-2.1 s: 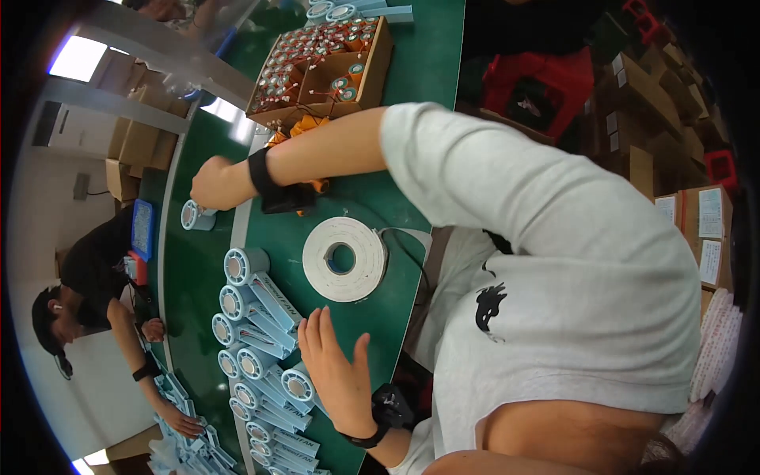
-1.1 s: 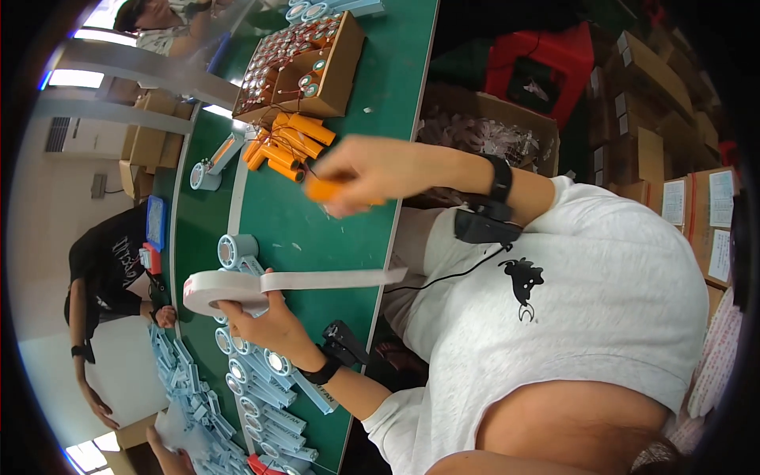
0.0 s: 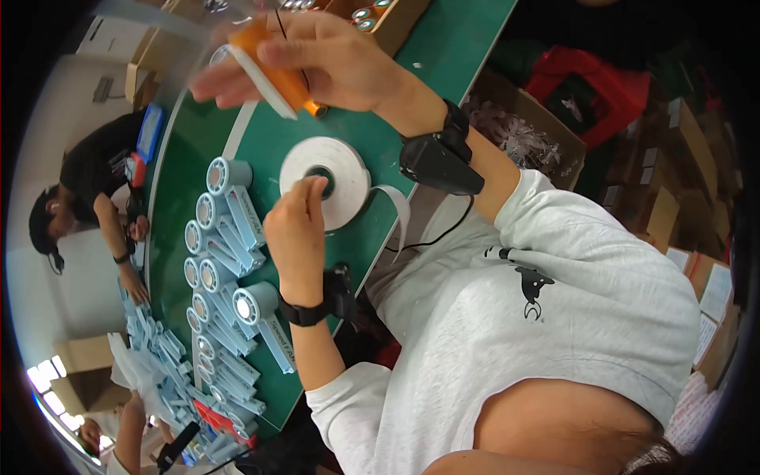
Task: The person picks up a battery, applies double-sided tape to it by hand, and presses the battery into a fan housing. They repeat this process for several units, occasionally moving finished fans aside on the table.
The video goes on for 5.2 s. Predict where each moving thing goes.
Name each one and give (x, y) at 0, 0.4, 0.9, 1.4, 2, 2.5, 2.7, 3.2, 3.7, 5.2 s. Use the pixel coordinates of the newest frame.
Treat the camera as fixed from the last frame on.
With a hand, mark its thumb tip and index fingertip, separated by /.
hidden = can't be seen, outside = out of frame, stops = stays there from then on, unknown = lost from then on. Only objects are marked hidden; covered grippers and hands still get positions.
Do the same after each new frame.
white double-sided tape roll: (324, 182) (324, 182) (324, 182) (324, 182) (324, 182) (324, 182) (340, 182) (325, 191) (233, 206) (239, 182)
light blue fan housing: (264, 318) (272, 325) (280, 292) (286, 287) (276, 290) (182, 105) (200, 111) (237, 54) stops
orange battery with wires: (271, 69) (293, 161) (281, 270) (292, 267) (301, 265) hidden hidden hidden hidden hidden
orange battery with wires: hidden hidden hidden hidden hidden hidden hidden (288, 78) (310, 170) (265, 145)
left hand: (335, 208)/(319, 187) (271, 320)/(250, 286) (299, 302)/(281, 284) (292, 281)/(285, 280) (289, 292)/(251, 271) (290, 219)/(236, 177) (358, 221)/(331, 183) (356, 227)/(329, 192) (277, 202)/(225, 207) (274, 186)/(241, 192)
right hand: (272, 25)/(235, 23) (301, 174)/(274, 157) (299, 285)/(272, 281) (325, 270)/(311, 267) (310, 272)/(287, 270) (181, 119)/(186, 124) (198, 100)/(198, 96) (299, 91)/(288, 79) (304, 209)/(301, 185) (238, 138)/(237, 137)

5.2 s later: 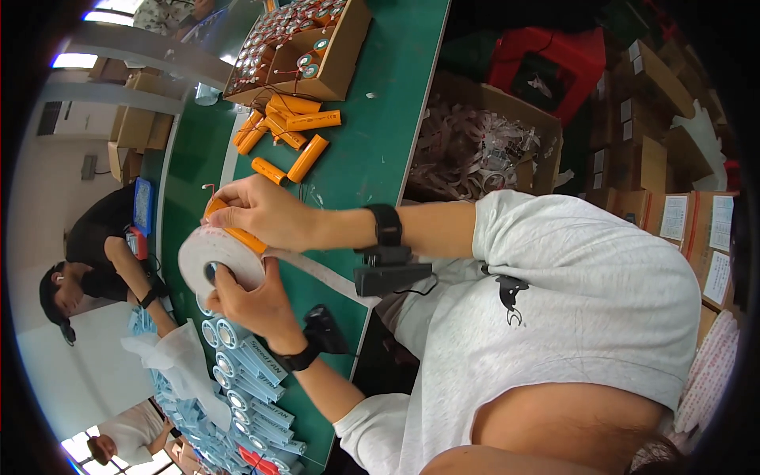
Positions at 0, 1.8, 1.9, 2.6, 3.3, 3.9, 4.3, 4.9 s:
white double-sided tape roll: (221, 266) (318, 272) (318, 272) (318, 272) (318, 272) (318, 272) (318, 272) (266, 291)
light blue fan housing: hidden (298, 359) (299, 361) (287, 383) (273, 380) (152, 234) (165, 234) (165, 234)
orange battery with wires: (235, 227) (198, 419) (200, 425) hidden hidden (158, 217) (164, 210) (164, 210)
orange battery with wires: hidden hidden hidden hidden hidden (243, 156) (216, 163) (332, 253)
left hand: (255, 257)/(228, 269) (316, 356)/(299, 348) (317, 355)/(301, 347) (284, 355)/(285, 353) (298, 360)/(266, 349) (168, 242)/(147, 240) (314, 292)/(271, 266) (314, 297)/(275, 290)
right hand: (210, 228)/(210, 225) (305, 351)/(285, 350) (308, 353)/(288, 351) (322, 334)/(318, 332) (305, 354)/(313, 343) (246, 204)/(249, 183) (212, 173)/(202, 176) (326, 295)/(335, 278)

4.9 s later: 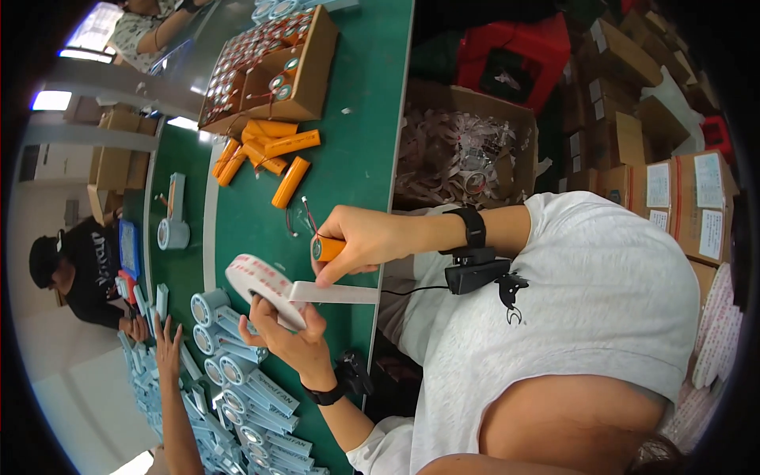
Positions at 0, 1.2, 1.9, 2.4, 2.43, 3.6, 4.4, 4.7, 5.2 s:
white double-sided tape roll: (266, 292) (214, 341) (300, 284) stops
light blue fan housing: (221, 315) (221, 315) (221, 315) (226, 319) (224, 319) (307, 381) (303, 379) (308, 373) (163, 296)
orange battery with wires: (329, 249) (210, 302) (219, 79) (271, 236) (276, 240) (322, 355) (326, 354) (329, 351) (180, 279)
left hand: (314, 300)/(274, 296) (257, 328)/(220, 345) (327, 289)/(304, 292) (209, 306)/(192, 297) (207, 304)/(187, 295) (328, 366)/(317, 363) (306, 376)/(303, 373) (311, 376)/(288, 373) (216, 353)/(167, 360)
right hand: (326, 291)/(334, 275) (212, 344)/(204, 333) (215, 53)/(199, 50) (286, 241)/(243, 242) (291, 249)/(248, 247) (333, 352)/(320, 355) (325, 345)/(320, 346) (331, 343)/(327, 345) (192, 275)/(195, 282)

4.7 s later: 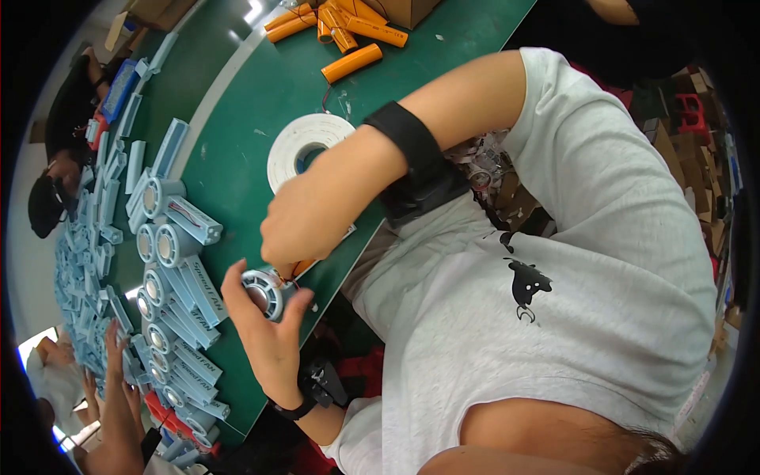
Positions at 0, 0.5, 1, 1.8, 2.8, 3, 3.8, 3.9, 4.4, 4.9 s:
white double-sided tape roll: (312, 157) (312, 157) (326, 189) (196, 231) (155, 311) (189, 283) (206, 272) (203, 277) (210, 275) (267, 270)
light blue fan housing: (281, 283) (145, 115) (210, 17) outside hidden hidden hidden hidden hidden hidden
orange battery with wires: (303, 266) (171, 107) hidden hidden hidden hidden hidden hidden hidden hidden
orange battery with wires: hidden hidden hidden (241, 53) (325, 231) (300, 198) (211, 237) (204, 239) (223, 192) (318, 119)
left hand: (270, 288)/(244, 274) (172, 214)/(105, 201) (357, 233)/(333, 191) (237, 229)/(192, 223) (201, 284)/(159, 292) (239, 274)/(193, 280) (252, 260)/(211, 260) (252, 265)/(216, 268) (265, 259)/(229, 267) (239, 266)/(228, 236)
right hand: (310, 257)/(303, 258) (190, 106)/(185, 119) (254, 23)/(254, 14) (248, 75)/(243, 57) (307, 271)/(327, 259) (267, 239)/(281, 232) (205, 247)/(201, 224) (203, 259)/(199, 237) (198, 191)/(199, 178) (340, 85)/(308, 55)

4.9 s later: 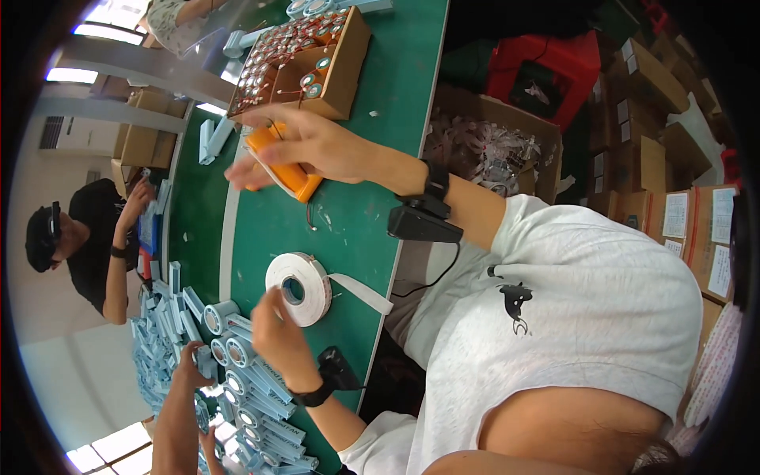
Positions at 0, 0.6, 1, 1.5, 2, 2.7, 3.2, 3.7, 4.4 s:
white double-sided tape roll: (297, 289) (297, 289) (297, 289) (297, 289) (297, 289) (297, 289) (301, 285) (304, 277) (242, 291)
light blue fan housing: (233, 322) (229, 300) (322, 339) (318, 337) (310, 356) (303, 379) (164, 209) (187, 159) (214, 135)
orange battery with wires: (278, 159) (303, 220) (313, 271) (308, 324) (324, 329) (324, 336) (187, 181) (208, 141) hidden
left hand: (281, 297)/(267, 274) (219, 309)/(203, 281) (314, 353)/(291, 351) (332, 348)/(317, 338) (312, 348)/(306, 347) (278, 372)/(276, 363) (326, 297)/(277, 270) (347, 293)/(309, 277) (283, 294)/(240, 293)
right hand: (277, 135)/(258, 127) (299, 236)/(266, 209) (328, 282)/(287, 269) (320, 328)/(302, 333) (327, 326)/(322, 317) (330, 330)/(319, 332) (177, 187)/(189, 183) (205, 137)/(211, 136) (269, 164)/(255, 159)

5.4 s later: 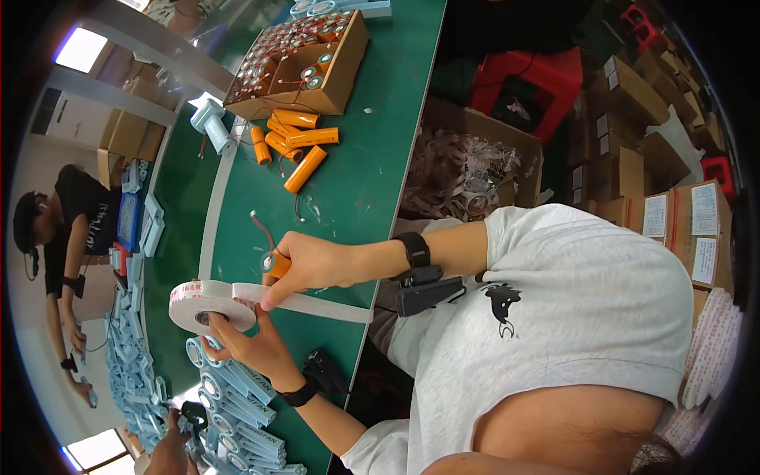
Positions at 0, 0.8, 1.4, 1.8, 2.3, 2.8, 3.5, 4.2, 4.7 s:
white double-sided tape roll: (214, 309) (218, 320) (288, 249) (288, 249) (288, 249) (288, 249) (288, 249) (288, 249) (261, 269)
light blue fan housing: (230, 358) (230, 358) (230, 358) (260, 360) (248, 334) (263, 322) (208, 309) (179, 195) (179, 195)
orange battery with wires: (278, 266) (196, 279) (232, 90) (256, 222) (258, 320) (280, 307) (231, 286) hidden hidden
orange battery with wires: hidden hidden hidden hidden hidden hidden hidden (288, 161) (321, 240)
left hand: (252, 301)/(213, 304) (260, 302)/(225, 308) (273, 280)/(254, 256) (244, 363)/(224, 335) (272, 336)/(261, 323) (256, 325)/(251, 319) (217, 324)/(169, 299) (219, 242)/(185, 225) (301, 282)/(263, 279)
right hand: (282, 312)/(279, 293) (194, 294)/(200, 288) (241, 53)/(220, 51) (264, 227)/(228, 205) (274, 327)/(236, 328) (290, 307)/(283, 302) (256, 276)/(223, 283) (309, 181)/(296, 171) (315, 286)/(330, 272)

